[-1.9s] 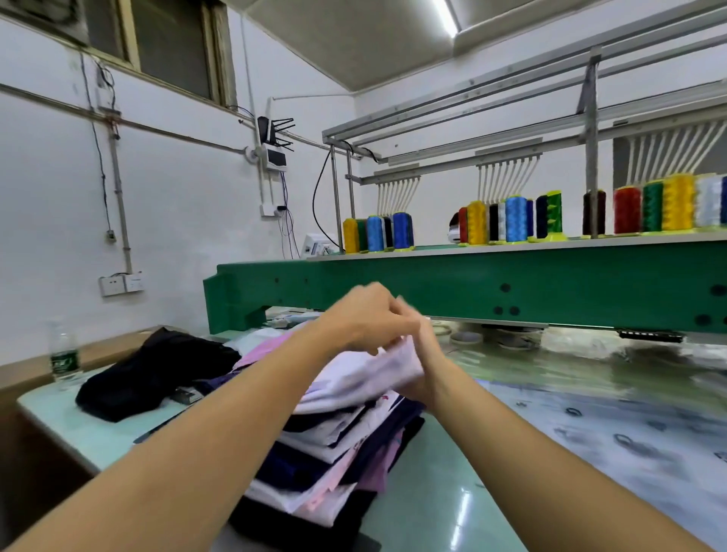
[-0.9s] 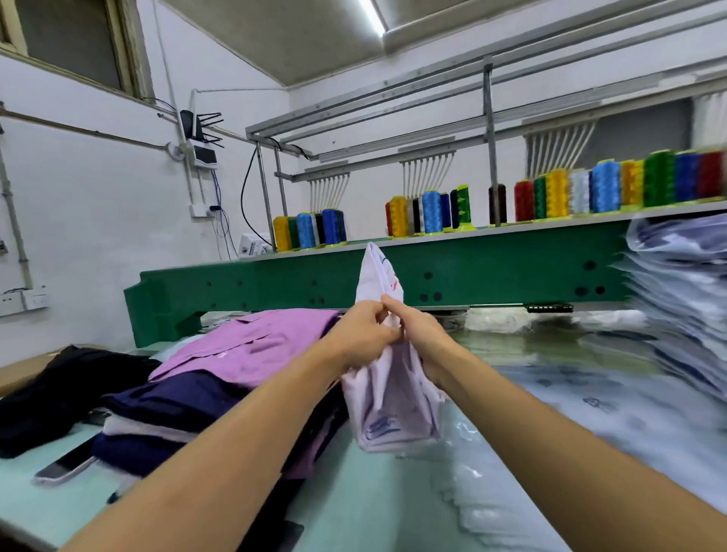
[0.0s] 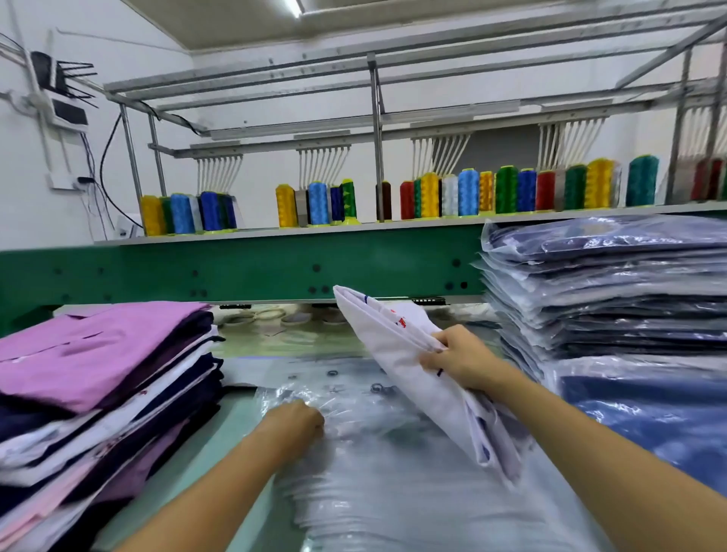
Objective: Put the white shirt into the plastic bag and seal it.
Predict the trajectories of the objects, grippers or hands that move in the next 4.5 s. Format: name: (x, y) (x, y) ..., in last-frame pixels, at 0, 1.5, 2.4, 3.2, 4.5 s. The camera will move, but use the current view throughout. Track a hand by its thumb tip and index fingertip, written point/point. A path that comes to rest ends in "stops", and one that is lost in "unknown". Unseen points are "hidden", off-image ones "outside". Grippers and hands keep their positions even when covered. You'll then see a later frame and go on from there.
white shirt: (423, 381) (429, 406) (408, 392) (391, 390) (412, 396)
clear plastic zip bag: (381, 438) (381, 420) (393, 377) (395, 382) (412, 401)
left hand: (308, 424)/(309, 428) (341, 357)/(330, 364) (374, 351)/(393, 316) (324, 414)/(350, 387) (347, 443)/(353, 437)
right hand: (425, 365)/(433, 370) (460, 427)/(463, 416) (410, 360)/(420, 371) (389, 358)/(404, 377) (478, 447)/(484, 436)

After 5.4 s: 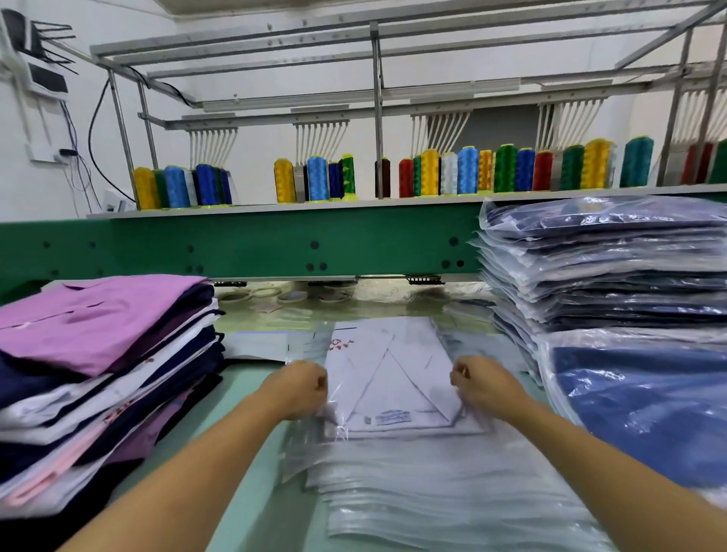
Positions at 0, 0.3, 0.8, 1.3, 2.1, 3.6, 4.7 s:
white shirt: (390, 378) (391, 377) (391, 377) (391, 377) (391, 377) (403, 371) (373, 360)
clear plastic zip bag: (390, 387) (391, 384) (391, 384) (391, 384) (391, 384) (395, 372) (367, 367)
left hand: (318, 384)/(322, 393) (365, 344)/(360, 333) (378, 334)/(365, 326) (356, 342)/(330, 325) (354, 402)/(323, 382) (323, 371)/(309, 386) (265, 380)/(256, 389)
right hand: (455, 371)/(456, 383) (407, 338)/(410, 320) (382, 334)/(389, 320) (428, 335)/(431, 315) (410, 405)/(419, 378) (354, 394)/(366, 402) (430, 383)/(443, 385)

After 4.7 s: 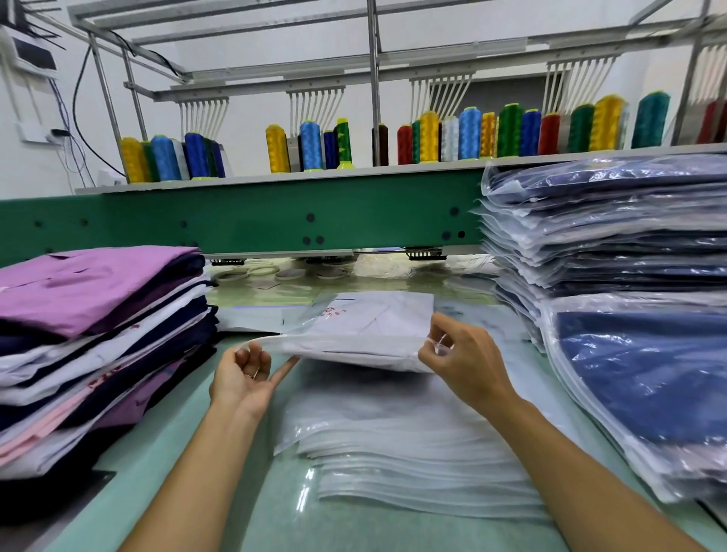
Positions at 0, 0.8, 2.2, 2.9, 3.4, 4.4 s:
white shirt: (369, 328) (372, 324) (400, 358) (663, 367) (697, 396) (676, 386)
clear plastic zip bag: (363, 336) (364, 328) (398, 362) (662, 371) (696, 400) (671, 387)
left hand: (256, 347)/(246, 355) (344, 354)/(334, 342) (299, 338)/(315, 317) (556, 306)/(566, 281) (592, 358)/(600, 311) (705, 374)/(633, 337)
right hand: (426, 347)/(440, 349) (374, 370)/(385, 372) (471, 313)/(477, 286) outside outside outside

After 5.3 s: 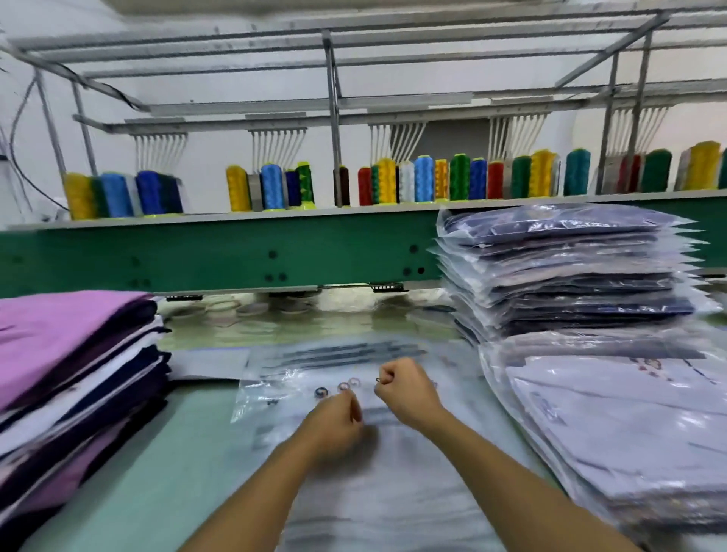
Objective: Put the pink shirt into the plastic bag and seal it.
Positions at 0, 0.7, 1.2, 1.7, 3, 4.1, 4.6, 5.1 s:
clear plastic zip bag: (346, 398) (322, 416) (317, 406) (309, 412) (349, 412) (336, 416) (325, 405) (332, 411)
left hand: (376, 430)/(357, 421) (312, 403)/(308, 404) (308, 388)/(305, 388) (372, 408)/(372, 400) (244, 400)/(249, 399) (263, 387)/(276, 384) (246, 391)/(262, 361) (292, 421)/(309, 383)
right hand: (388, 396)/(396, 393) (367, 402)/(372, 390) (370, 400)/(368, 399) (378, 391)/(373, 370) (439, 376)/(443, 367) (401, 403)/(365, 378) (405, 396)/(385, 384) (396, 412)/(370, 399)

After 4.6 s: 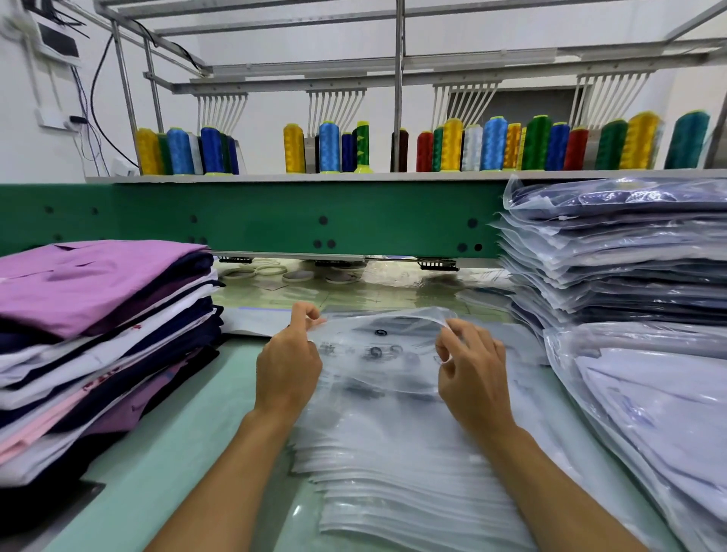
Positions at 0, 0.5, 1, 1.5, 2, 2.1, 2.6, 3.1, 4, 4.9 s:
pink shirt: (91, 279) (91, 279) (91, 279) (91, 279) (91, 279) (91, 279) (111, 270) (116, 272) (136, 314) (160, 334)
clear plastic zip bag: (381, 370) (387, 376) (395, 384) (364, 351) stops
left hand: (297, 348)/(315, 320) (339, 385)/(359, 349) (351, 397)/(346, 371) (372, 395)/(348, 394) (315, 357)/(311, 340) (256, 326)/(259, 301) (21, 262)/(20, 257) (44, 277)/(29, 270) (35, 280)/outside (108, 279)/(98, 268)
right hand: (461, 374)/(442, 358) (449, 390)/(421, 373) (462, 394)/(439, 379) (393, 391)/(410, 394) (328, 352)/(338, 361) (294, 337)/(294, 345) (157, 286)/(143, 280) (132, 281)/(124, 287) (161, 275)/(178, 244) (145, 255)/(137, 265)

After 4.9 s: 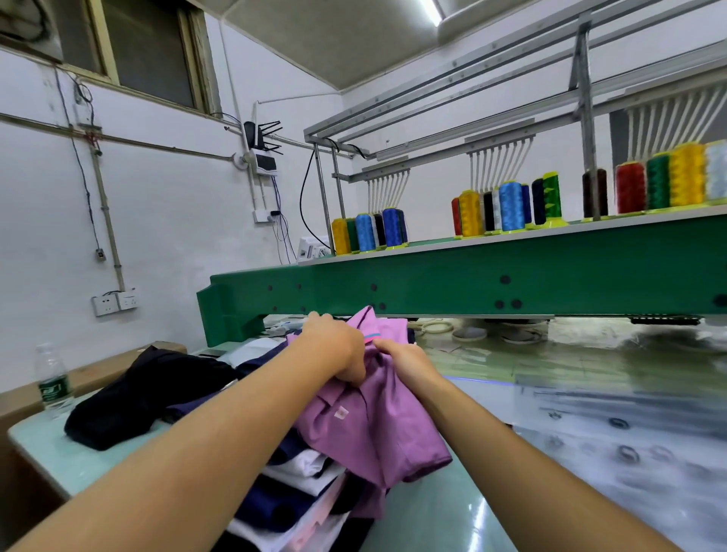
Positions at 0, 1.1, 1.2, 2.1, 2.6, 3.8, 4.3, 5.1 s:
pink shirt: (369, 404) (365, 403) (374, 404) (715, 424) outside (701, 495) (652, 498) (616, 471)
clear plastic zip bag: (625, 455) (625, 455) (625, 455) (625, 455) (697, 513) outside (691, 479) (645, 461)
left hand: (356, 367)/(344, 355) (355, 367)/(336, 362) (373, 362)/(353, 359) outside/(641, 527) (578, 468)/(558, 475) (691, 409)/(671, 401) (636, 409)/(654, 393) (636, 426)/(638, 406)
right hand: (375, 341)/(368, 349) (373, 360)/(372, 360) (375, 340)/(367, 349) outside outside (687, 429)/(671, 441) (617, 427)/(611, 412) (652, 454)/(643, 453)

